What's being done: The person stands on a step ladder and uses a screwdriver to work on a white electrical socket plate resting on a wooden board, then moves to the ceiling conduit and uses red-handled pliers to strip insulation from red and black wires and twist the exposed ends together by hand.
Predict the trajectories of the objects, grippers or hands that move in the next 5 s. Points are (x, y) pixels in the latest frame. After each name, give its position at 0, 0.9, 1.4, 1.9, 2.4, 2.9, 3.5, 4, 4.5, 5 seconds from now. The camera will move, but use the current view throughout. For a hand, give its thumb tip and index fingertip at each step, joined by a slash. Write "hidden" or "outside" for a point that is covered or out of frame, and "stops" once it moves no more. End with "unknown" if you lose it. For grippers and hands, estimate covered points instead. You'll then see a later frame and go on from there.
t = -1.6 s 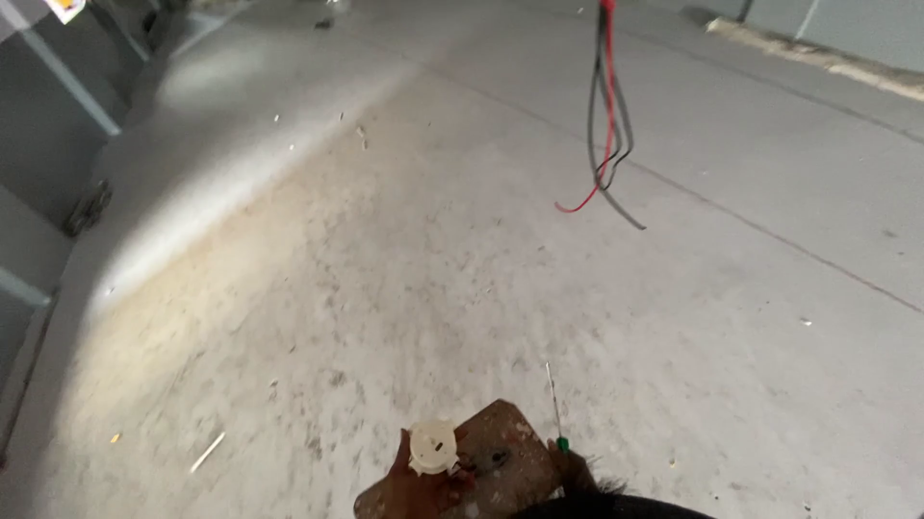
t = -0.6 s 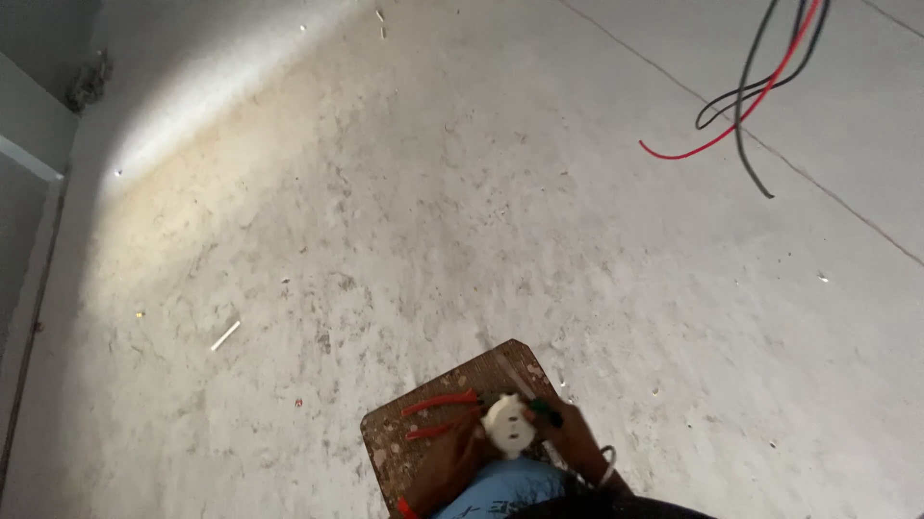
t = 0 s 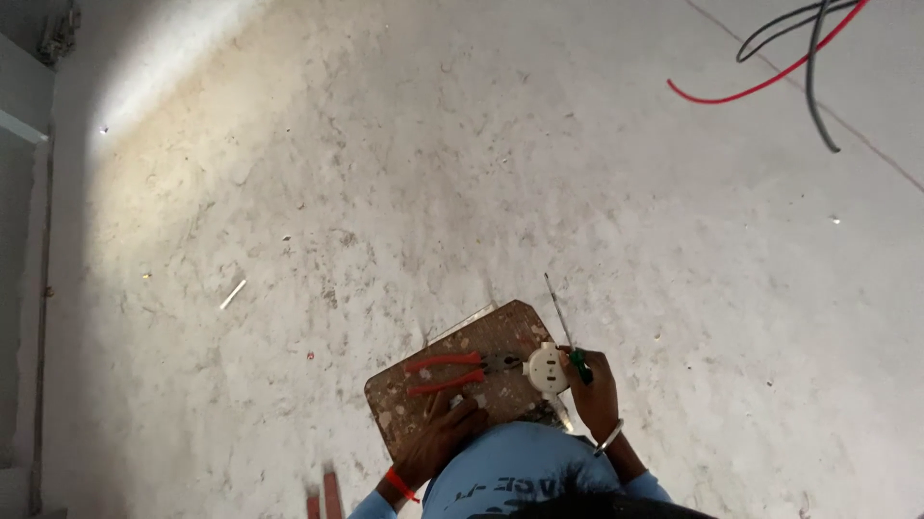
green-handled screwdriver: (567, 337) (579, 339) (521, 364) (552, 386) (535, 391) (538, 400) (566, 319) (562, 315) (541, 317) (535, 309)
left hand: (476, 441)/(487, 419) (480, 414)/(484, 394) (506, 342)/(522, 338) (456, 353)/(465, 348) (510, 394)/(526, 386) (513, 408)/(529, 402) (502, 288)/(513, 291) (514, 277)/(518, 301) (517, 279)/(518, 302) (526, 287)/(518, 305)
right hand: (563, 357)/(565, 349) (573, 361)/(573, 350) (544, 387)/(533, 378) (573, 397)/(561, 375) (563, 416)/(556, 383) (556, 422)/(566, 406) (583, 333)/(585, 320) (577, 327)/(593, 321) (582, 327)/(572, 318) (571, 309)/(573, 311)

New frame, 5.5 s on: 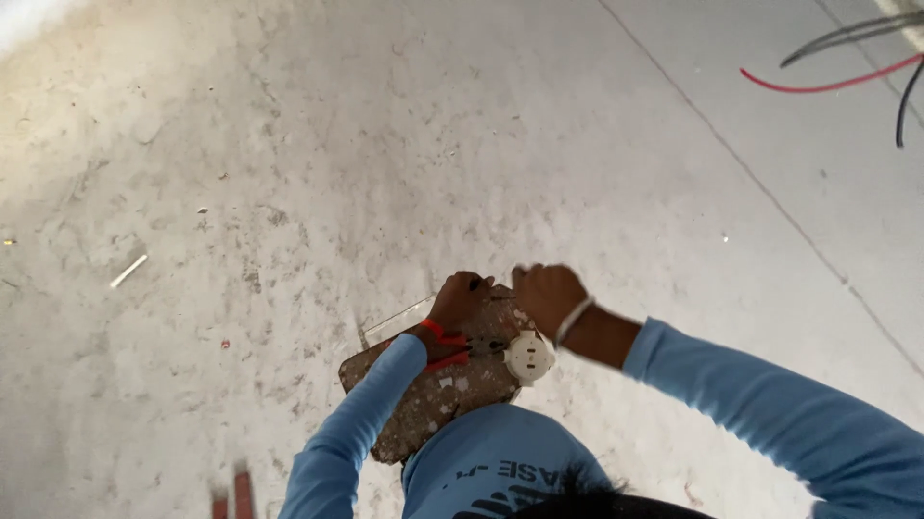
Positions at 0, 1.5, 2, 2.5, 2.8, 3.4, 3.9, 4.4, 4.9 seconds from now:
green-handled screwdriver: (511, 291) (550, 296) (563, 289) (564, 297) (544, 300) (552, 298) (539, 299) (554, 294) (560, 295)
left hand: (493, 279)/(481, 300) (515, 280)/(500, 303) (524, 281)/(509, 302) (529, 293)/(514, 301) stops
right hand: (536, 293)/(538, 285) (557, 302)/(582, 292) (575, 297)/(596, 280) (576, 306)/(596, 292) (557, 310)/(556, 283) (566, 304)/(560, 280) (548, 307)/(556, 284) (557, 297)/(581, 288) (560, 300)/(588, 298)

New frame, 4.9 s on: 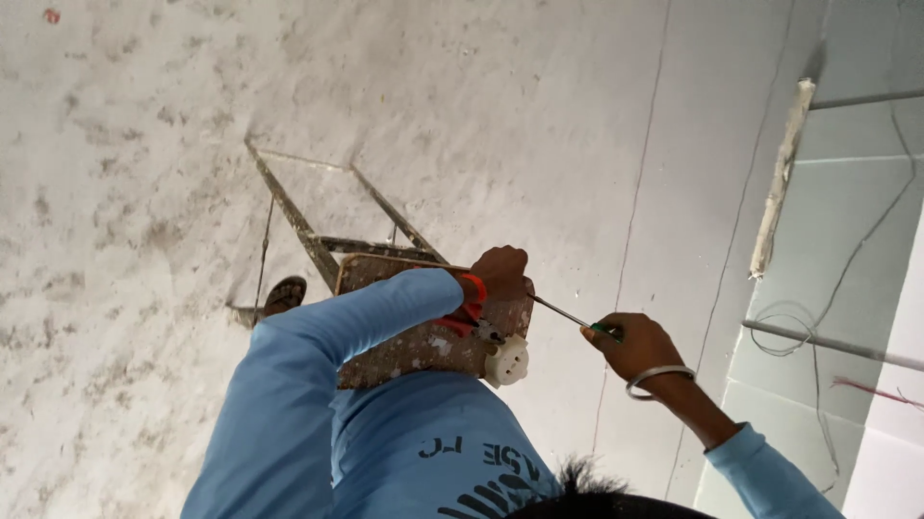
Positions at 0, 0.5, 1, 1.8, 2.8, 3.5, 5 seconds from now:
white round socket plate: (507, 362) (507, 362) (507, 362) (507, 362) (507, 362) (507, 362) (516, 337)
green-handled screwdriver: (580, 323) (581, 319) (579, 328) (581, 323) (590, 316) (591, 321) (543, 329)
left hand: (527, 287)/(505, 281) (531, 279)/(510, 273) (529, 279)/(513, 271) (532, 282)/(513, 276) (536, 280)/(517, 274) (535, 279)/(512, 274) (505, 343)/(526, 319)
right hand: (583, 330)/(598, 341) (581, 330)/(600, 339) (579, 344)/(599, 345) (585, 329)/(598, 333) (589, 319)/(604, 329) (589, 325)/(600, 333) (506, 359)/(546, 332)

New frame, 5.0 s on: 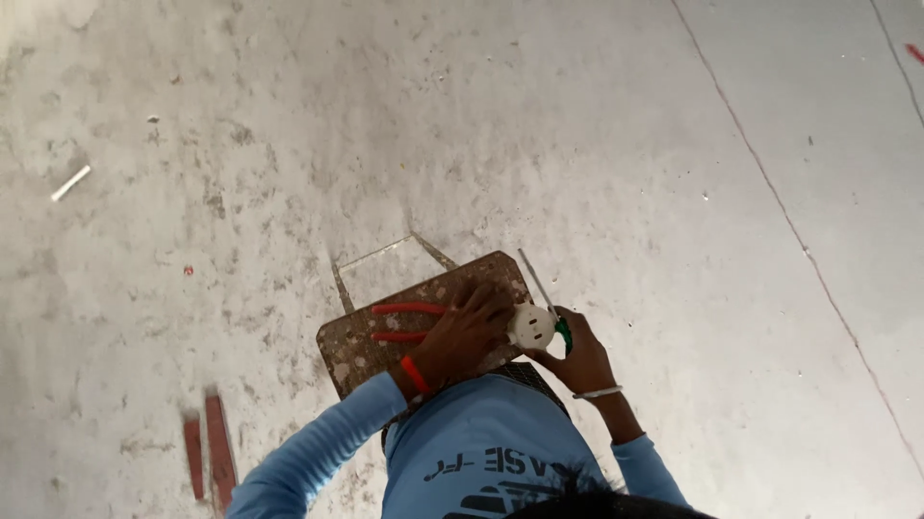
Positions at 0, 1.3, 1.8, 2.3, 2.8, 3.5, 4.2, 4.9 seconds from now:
white round socket plate: (531, 327) (475, 307) stops
green-handled screwdriver: (550, 307) (589, 344) (586, 352) (579, 341) (563, 336) (555, 329) (555, 330) (553, 337)
left hand: (507, 343)/(515, 311) (511, 240)/(495, 242) (543, 281)/(518, 287) (532, 301)/(511, 299) (535, 303)/(510, 297) (532, 310)/(513, 299) (487, 353)/(479, 331) (531, 304)/(525, 285)
right hand: (528, 353)/(557, 307) (597, 362)/(605, 346) (595, 372)/(600, 352) (595, 361)/(593, 337) (593, 360)/(580, 335) (586, 348)/(569, 323) (585, 350)/(570, 326) (574, 355)/(568, 336)

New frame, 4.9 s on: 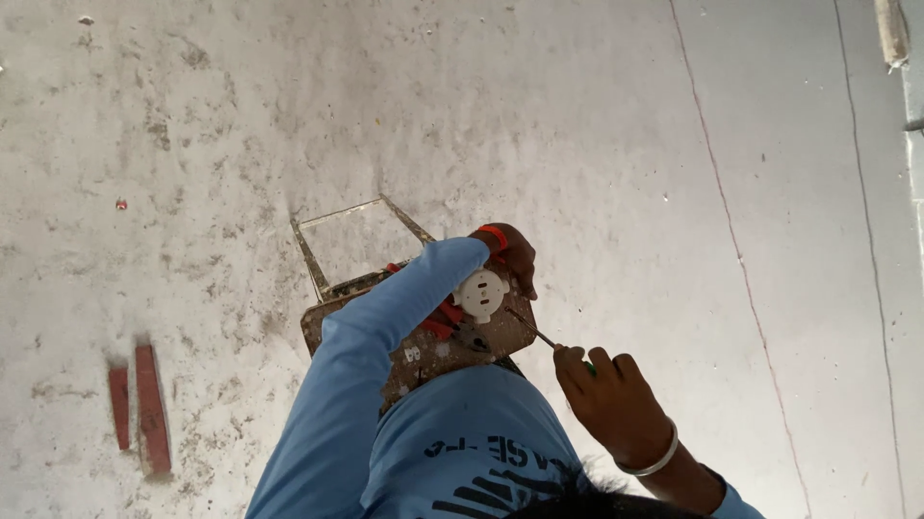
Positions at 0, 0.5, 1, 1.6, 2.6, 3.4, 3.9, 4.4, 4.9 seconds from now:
green-handled screwdriver: (554, 346) (559, 333) (557, 310) (556, 314) (562, 310) (565, 306) (556, 316) (560, 321) (565, 318)
left hand: (526, 301)/(520, 279) (516, 321)/(525, 319) (517, 315)/(518, 320) (515, 311)/(517, 313) (517, 307)/(516, 313) (521, 301)/(516, 305) (509, 305)/(513, 313) (514, 309)/(511, 314) (533, 317)/(515, 315)
right hand: (573, 367)/(570, 348) (587, 347)/(572, 324) (572, 315)/(567, 302) (580, 323)/(564, 307) (588, 319)/(571, 302) (583, 314)/(574, 300) (577, 328)/(565, 311) (581, 336)/(571, 319) (587, 336)/(575, 321)

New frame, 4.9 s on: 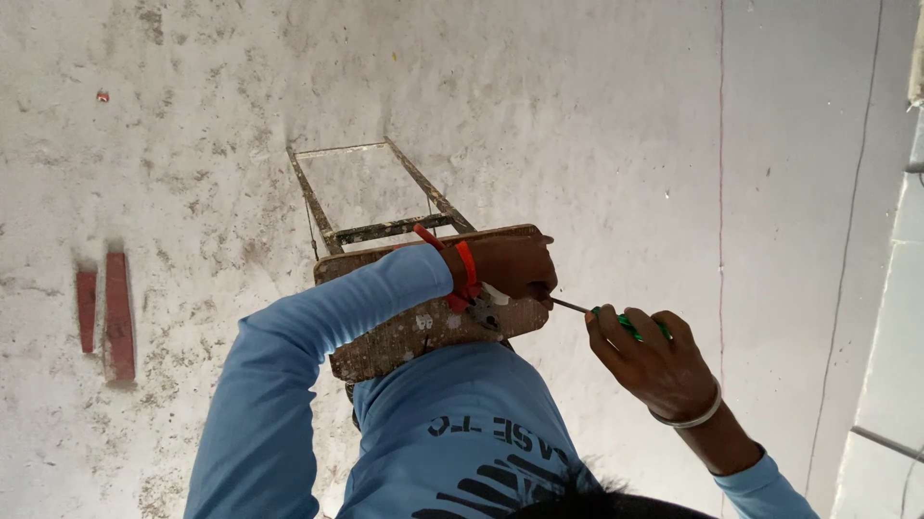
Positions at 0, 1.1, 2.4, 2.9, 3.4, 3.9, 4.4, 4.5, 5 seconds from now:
green-handled screwdriver: (589, 311) (585, 311) (584, 299) (584, 315) (606, 317) (565, 276) (537, 258) (532, 258) (529, 262)
left hand: (550, 303)/(530, 296) (549, 307)/(530, 293) (569, 303)/(518, 285) (563, 308)/(519, 286) (571, 283)/(536, 277) (523, 267)/(535, 249) (507, 280)/(526, 252) (512, 280)/(527, 254) (508, 282)/(523, 261)
right hand: (607, 334)/(600, 316) (608, 323)/(603, 309) (597, 316)/(593, 305) (605, 340)/(594, 320) (618, 327)/(628, 315) (543, 269)/(522, 264) (525, 261)/(505, 252) stops

